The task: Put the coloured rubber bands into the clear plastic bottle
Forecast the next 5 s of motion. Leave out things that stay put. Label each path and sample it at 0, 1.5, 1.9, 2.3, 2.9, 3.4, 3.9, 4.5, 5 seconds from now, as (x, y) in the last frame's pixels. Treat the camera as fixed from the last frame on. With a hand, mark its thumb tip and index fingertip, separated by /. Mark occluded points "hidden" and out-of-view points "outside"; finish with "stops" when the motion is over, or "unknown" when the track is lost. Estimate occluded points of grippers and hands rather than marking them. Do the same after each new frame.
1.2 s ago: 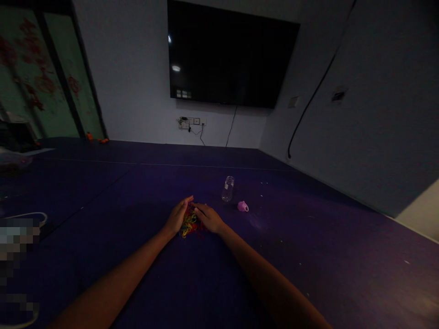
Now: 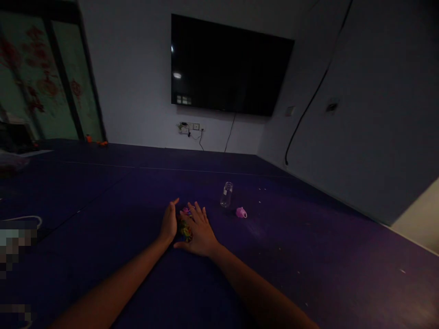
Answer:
clear plastic bottle: (226, 195) (224, 190) (202, 186) (202, 186) (168, 169) (169, 174) (188, 205) (161, 197) (175, 201)
pile of coloured rubber bands: (186, 227) (191, 225) (191, 225) (191, 225) (191, 225) (191, 225) (191, 225) (195, 215) (195, 210)
left hand: (171, 204)/(179, 200) (177, 201)/(181, 202) (186, 208)/(186, 200) (172, 201)/(176, 200) (169, 205)/(175, 203) (171, 201)/(159, 193) (190, 220)/(180, 194) (164, 205)/(157, 192) (177, 206)/(172, 199)
right hand: (176, 241)/(181, 212) (217, 198)/(218, 192) (217, 197)/(217, 190) (184, 180)/(183, 173) (171, 174)/(170, 168) (175, 180)/(166, 175) (185, 217)/(176, 209) (173, 240)/(167, 229) (188, 224)/(183, 218)

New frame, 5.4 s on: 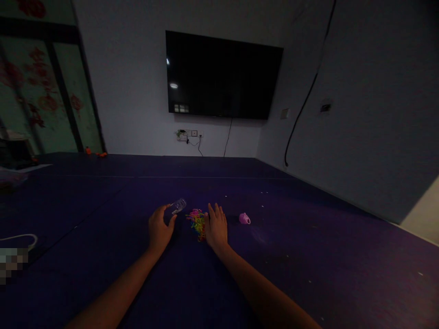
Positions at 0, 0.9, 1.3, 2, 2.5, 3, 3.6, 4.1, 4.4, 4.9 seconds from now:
left hand: (174, 214)/(171, 206) (175, 217)/(175, 208) (176, 219)/(177, 209) (180, 215)/(176, 206) (182, 218)/(181, 210) (183, 220)/(182, 210) (184, 220)/(183, 209) (184, 219)/(183, 210) (184, 219)/(182, 210) (178, 215)/(174, 207)
right hand: (205, 215)/(208, 206) (199, 207)/(191, 213) (206, 217)/(205, 213) (201, 229)/(197, 223) (199, 207)/(195, 205) (194, 199)/(192, 197) (191, 203)/(189, 200) (191, 204)/(187, 197) (191, 202)/(185, 194) (195, 216)/(189, 205)

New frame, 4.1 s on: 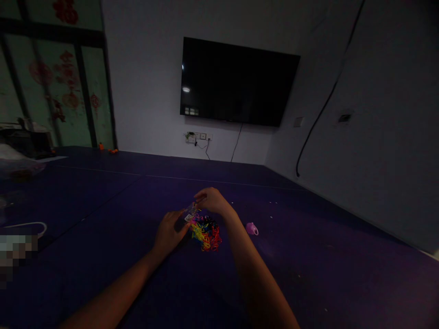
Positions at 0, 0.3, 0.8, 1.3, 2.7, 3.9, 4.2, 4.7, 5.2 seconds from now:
clear plastic bottle: (189, 216) (188, 216) (180, 209) (183, 211) (187, 218) stops
left hand: (188, 222)/(188, 212) (188, 223)/(187, 212) (183, 217)/(179, 208) (185, 218)/(180, 209) (186, 223)/(186, 213) stops
right hand: (196, 208)/(193, 200) (196, 205)/(191, 196) (199, 220)/(194, 209) (198, 232)/(189, 225) (201, 209)/(195, 206) (198, 210)/(195, 203) (196, 209)/(194, 201) (198, 208)/(193, 202) (202, 208)/(195, 204)

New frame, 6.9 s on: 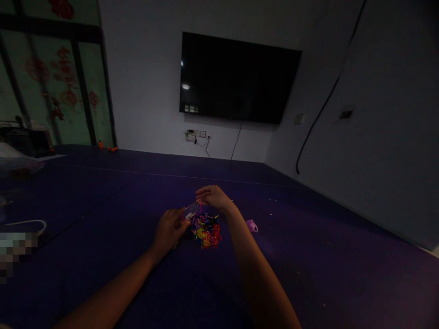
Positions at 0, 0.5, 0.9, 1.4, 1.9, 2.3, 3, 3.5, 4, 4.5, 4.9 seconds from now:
clear plastic bottle: (188, 215) (179, 207) (165, 203) (173, 204) (176, 206) (183, 209) (187, 215) stops
left hand: (189, 222)/(188, 210) (181, 213)/(178, 205) (170, 208)/(164, 202) (176, 210)/(172, 204) (179, 212)/(174, 203) (185, 216)/(182, 207) (187, 221)/(185, 211) stops
right hand: (200, 203)/(195, 196) (200, 215)/(194, 207) (175, 252)/(173, 247) (189, 238)/(192, 232) (207, 225)/(206, 219) (209, 236)/(204, 225) (213, 217)/(205, 214) (206, 213)/(202, 211) (202, 212)/(197, 208) (201, 206)/(195, 199) (196, 201)/(191, 193)

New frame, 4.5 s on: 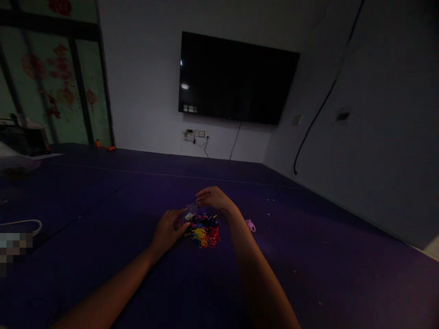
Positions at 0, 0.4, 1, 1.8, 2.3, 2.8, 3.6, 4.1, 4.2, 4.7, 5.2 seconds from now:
clear plastic bottle: (187, 216) (186, 214) (158, 203) (170, 205) (176, 207) (180, 209) (188, 216) stops
left hand: (189, 223)/(187, 212) (189, 221)/(186, 211) (163, 206)/(157, 201) (175, 209)/(168, 202) (179, 212)/(174, 203) (182, 214)/(179, 205) (187, 223)/(187, 215) stops
right hand: (200, 206)/(194, 199) (195, 200)/(191, 193) (176, 232)/(174, 227) (202, 229)/(202, 226) (202, 240)/(188, 223) (204, 225)/(197, 222) (203, 203)/(200, 198) (197, 206)/(194, 202) (197, 206)/(194, 201) (198, 208)/(194, 201) (200, 208)/(197, 206)

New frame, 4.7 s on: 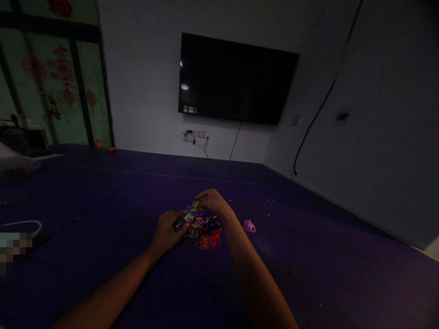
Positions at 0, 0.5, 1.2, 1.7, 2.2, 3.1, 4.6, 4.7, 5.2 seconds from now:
right hand: (197, 208)/(194, 202) (199, 209)/(196, 206) (198, 204)/(193, 201) (197, 205)/(193, 200) (199, 198)/(192, 194) (196, 196)/(192, 195) (203, 208)/(197, 208) (202, 204)/(199, 202) (193, 200)/(192, 198)

